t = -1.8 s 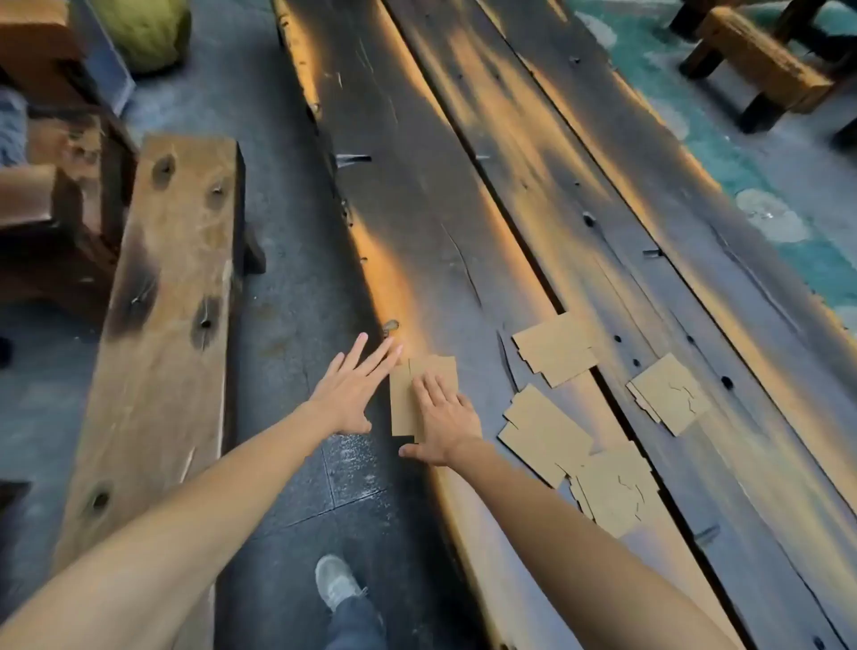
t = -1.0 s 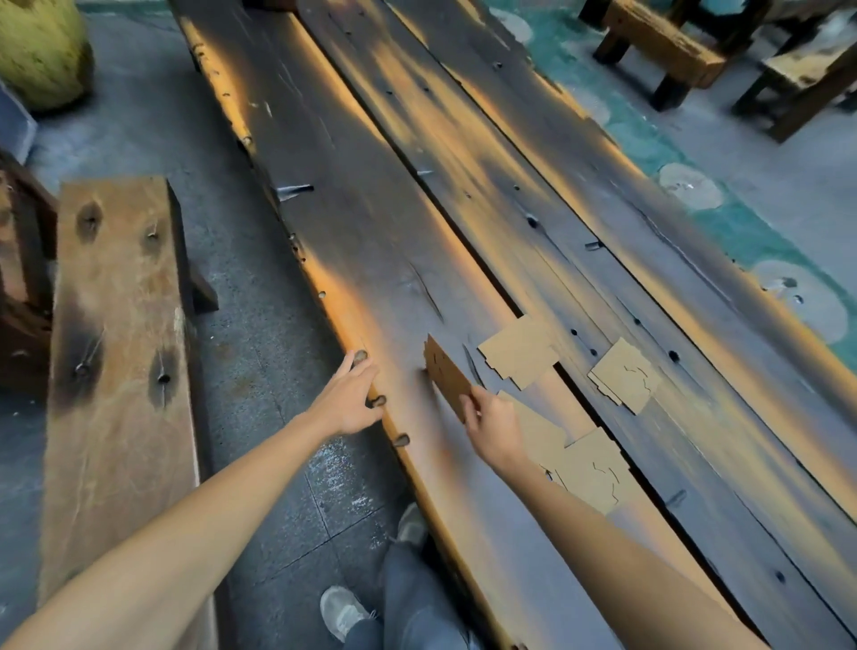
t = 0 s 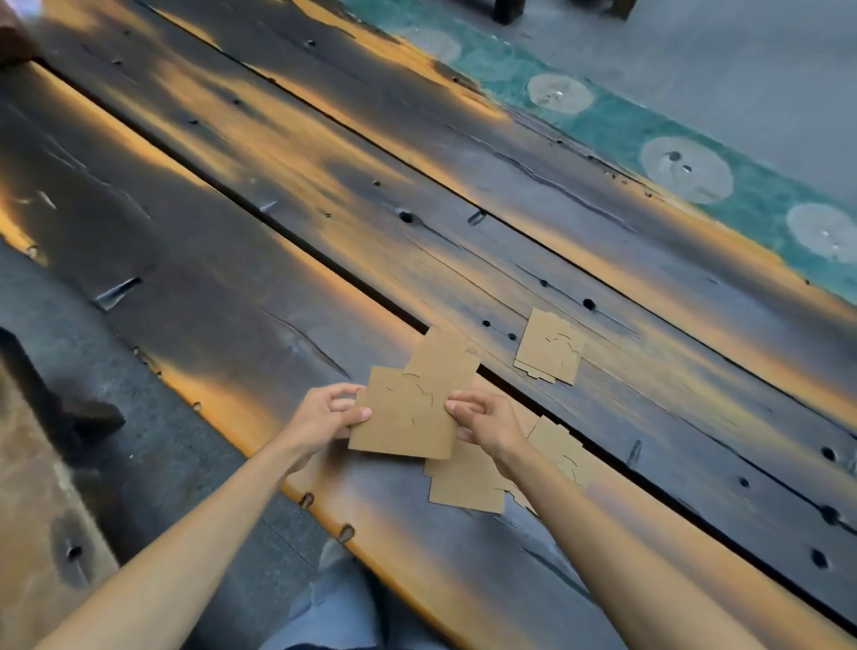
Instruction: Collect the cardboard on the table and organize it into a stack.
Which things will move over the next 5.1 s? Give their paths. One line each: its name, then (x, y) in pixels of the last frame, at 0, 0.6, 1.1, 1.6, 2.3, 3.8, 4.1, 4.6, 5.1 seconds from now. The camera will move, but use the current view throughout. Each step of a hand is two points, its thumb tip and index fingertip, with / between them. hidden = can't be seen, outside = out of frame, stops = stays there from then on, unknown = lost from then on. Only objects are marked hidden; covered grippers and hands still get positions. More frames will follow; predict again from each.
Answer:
flat brown cardboard piece: (403, 413) (368, 344) (365, 328) (380, 327) (380, 334) (446, 357) (447, 339) (450, 333) (456, 331)
flat brown cardboard piece: (443, 359) (443, 359) (438, 370) (449, 360) (434, 350) (456, 359) (455, 344) (454, 339) (460, 337)
flat brown cardboard piece: (550, 346) (550, 346) (550, 346) (550, 346) (550, 346) (550, 346) (550, 346) (550, 349) (530, 331)
left hand: (367, 416)/(370, 396) (336, 344)/(339, 330) (334, 323)/(339, 312) (355, 322)/(359, 316) (376, 318)/(391, 319) (426, 346)/(433, 343) (429, 330)/(435, 327) (432, 324)/(436, 321) (441, 318)/(445, 314)
right hand: (450, 403)/(447, 399) (416, 371)/(477, 383) (438, 375)/(486, 373) (465, 357)/(472, 352) (471, 335)/(463, 358) (502, 347)/(491, 355) (549, 352)/(570, 361) (531, 354)/(580, 371) (550, 339)/(555, 333)

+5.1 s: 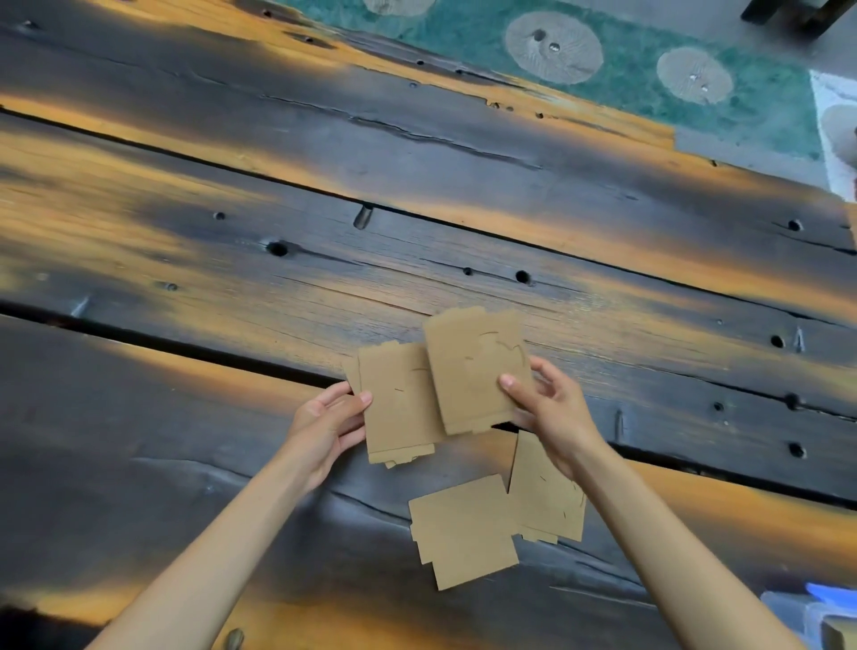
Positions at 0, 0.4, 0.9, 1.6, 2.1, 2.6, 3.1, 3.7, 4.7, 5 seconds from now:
flat brown cardboard piece: (394, 402) (409, 428) (408, 449) (366, 478) (354, 488) (372, 492) (380, 490) (389, 484) (434, 493) (444, 500)
flat brown cardboard piece: (478, 370) (431, 421) (416, 441) (369, 467) (357, 479) hidden hidden hidden hidden hidden
flat brown cardboard piece: (463, 531) (463, 531) (463, 531) (458, 534) (474, 555) (405, 485) (397, 487) (405, 477) (446, 486) (451, 495)
left hand: (369, 397)/(373, 382) (379, 432)/(384, 406) (377, 452)/(385, 424) (329, 489)/(333, 465) (320, 503)/(322, 475) (364, 502)/(373, 477) (355, 506)/(369, 469) (358, 497)/(373, 468) (409, 499)/(416, 471) (416, 505)/(421, 479)
right hand: (504, 377)/(506, 362) (460, 425)/(463, 403) (439, 446)/(468, 404) (464, 552)/(458, 479) (488, 540)/(490, 533) (419, 511)/(400, 473) (396, 497)/(405, 459) (452, 464)/(460, 465) (454, 491)/(500, 480) (515, 484)/(516, 486)

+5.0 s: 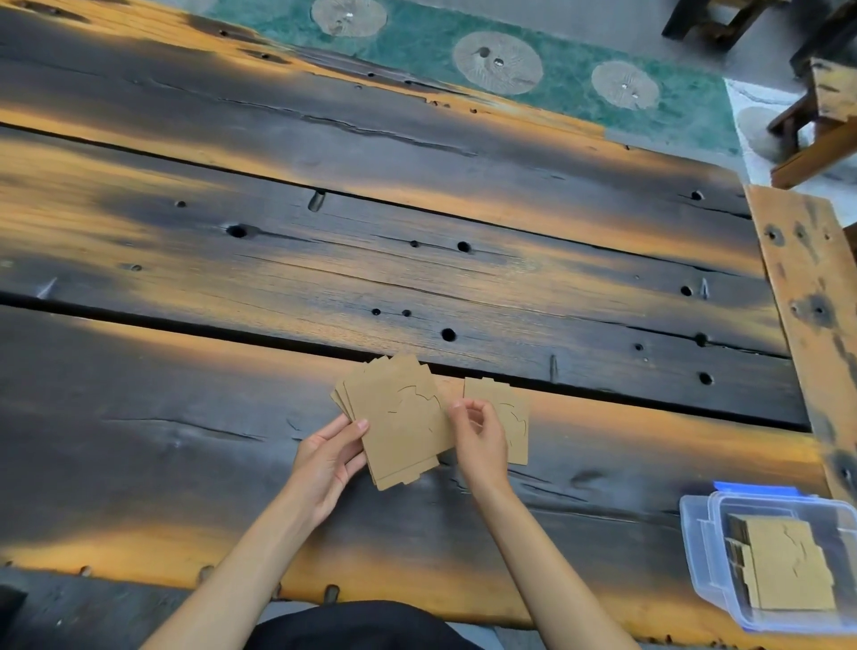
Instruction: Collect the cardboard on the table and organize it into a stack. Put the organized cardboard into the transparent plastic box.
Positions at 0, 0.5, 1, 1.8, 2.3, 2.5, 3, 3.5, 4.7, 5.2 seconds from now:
flat brown cardboard piece: (392, 421) (396, 431) (402, 436) (453, 449) (469, 456) (466, 452) (542, 529) (682, 606) (839, 586) (815, 568)
flat brown cardboard piece: (499, 421) (488, 426) (505, 391) (456, 436) (471, 444) hidden hidden hidden hidden hidden
left hand: (366, 424)/(372, 407) (367, 437)/(372, 422) (371, 438)/(375, 420) (417, 449)/(428, 426) (426, 455)/(439, 437) (426, 458)/(438, 444) (487, 510)/(496, 493) (635, 563)/(628, 543) (768, 571)/(773, 566) (761, 567)/(755, 562)
right hand: (453, 403)/(456, 407) (468, 446)/(524, 439) (522, 402)/(524, 387) (477, 440)/(489, 395) (492, 455)/(517, 409) (499, 470)/(532, 439) (552, 545)/(563, 522) (693, 620)/(695, 593) (855, 583)/(845, 579) (850, 563)/(836, 557)

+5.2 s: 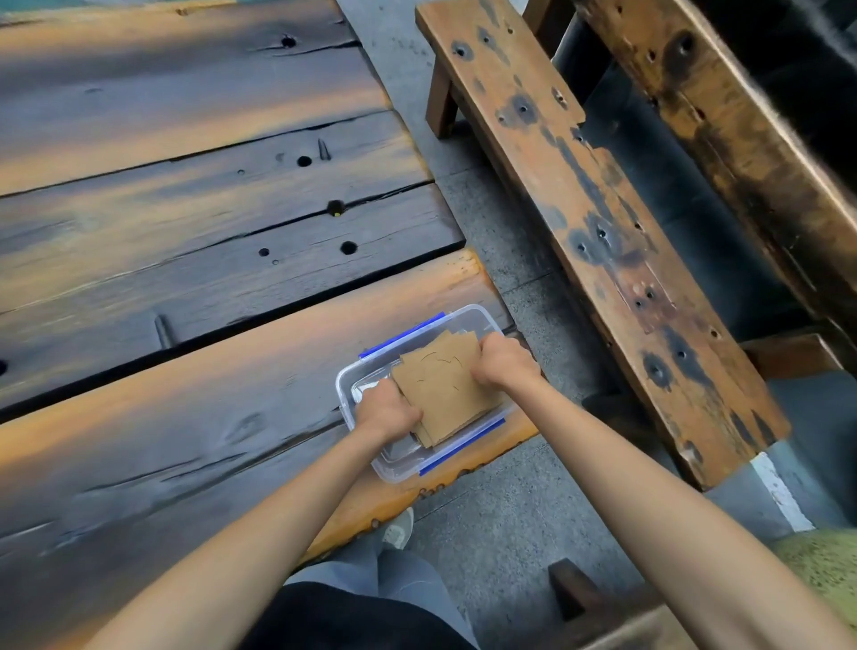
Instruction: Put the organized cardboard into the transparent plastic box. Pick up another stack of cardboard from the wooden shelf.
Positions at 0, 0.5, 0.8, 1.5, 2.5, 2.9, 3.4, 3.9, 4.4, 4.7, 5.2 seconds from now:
left hand: (414, 411)/(408, 410) (419, 403)/(398, 412) (421, 378)/(400, 368) (520, 475)/(542, 410) outside outside unknown
right hand: (485, 359)/(485, 356) (484, 367)/(487, 352) (492, 375)/(504, 357) (558, 481)/(602, 447) outside outside unknown

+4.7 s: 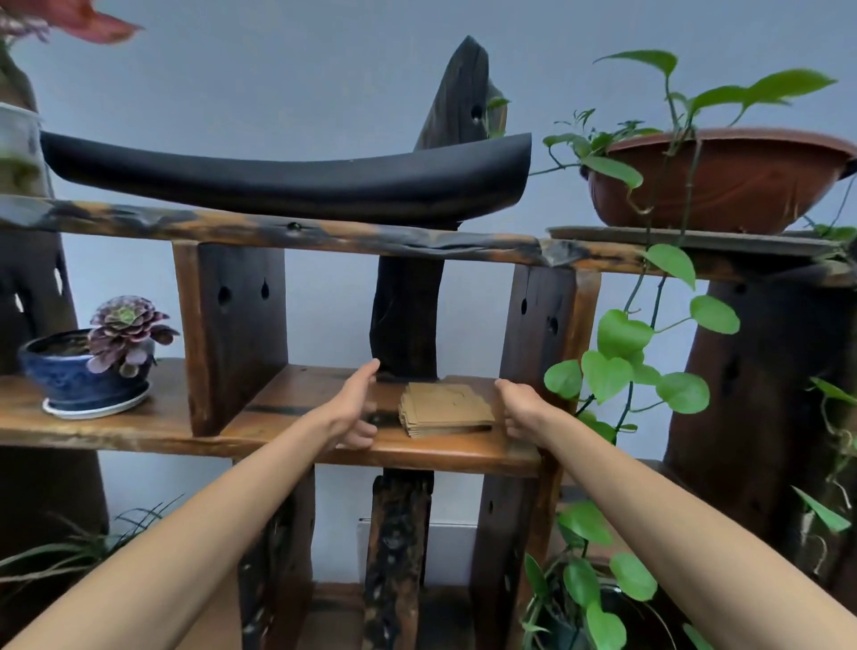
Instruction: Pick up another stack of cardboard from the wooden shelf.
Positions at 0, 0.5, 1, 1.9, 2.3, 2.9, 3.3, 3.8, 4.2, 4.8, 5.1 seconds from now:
thick stack of brown cardboard: (446, 409) (446, 409) (441, 407) (444, 405) (431, 426) (411, 497) (365, 584) outside outside hidden hidden
left hand: (375, 361)/(373, 379) (391, 361)/(389, 391) (404, 384)/(394, 411) (401, 420)/(400, 415) (380, 446)/(379, 432) (353, 536)/(352, 505) (306, 642)/(303, 602) outside outside unknown
right hand: (501, 381)/(502, 397) (496, 392)/(491, 403) (485, 411)/(491, 410) (487, 406)/(487, 403) (463, 460)/(470, 421) (458, 554)/(466, 489) (428, 600)/(425, 566) outside outside unknown

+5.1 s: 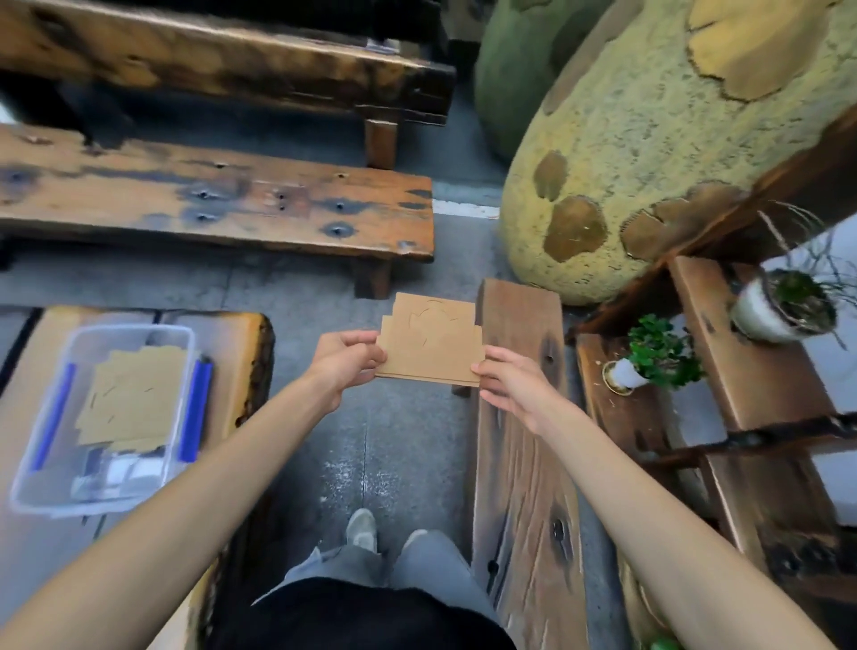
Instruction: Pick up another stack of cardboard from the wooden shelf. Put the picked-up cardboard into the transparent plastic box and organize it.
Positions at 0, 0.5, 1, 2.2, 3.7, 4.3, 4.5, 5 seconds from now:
thick stack of brown cardboard: (430, 339) (316, 319) (210, 334) (131, 394) (125, 396) (134, 393) (139, 393) (136, 379)
left hand: (383, 359)/(381, 339) (271, 359)/(266, 345) (189, 389)/(174, 385) (127, 451)/(131, 452) (96, 419)/(119, 432) (112, 406)/(113, 415) (122, 407)/(115, 419) (123, 381)/(116, 386)
right hand: (473, 370)/(475, 351) (366, 325)/(362, 305) (261, 312)/(249, 302) (165, 343)/(171, 347) (89, 395)/(83, 370) (133, 413)/(97, 406) (136, 408)/(106, 412) (149, 398)/(131, 405)

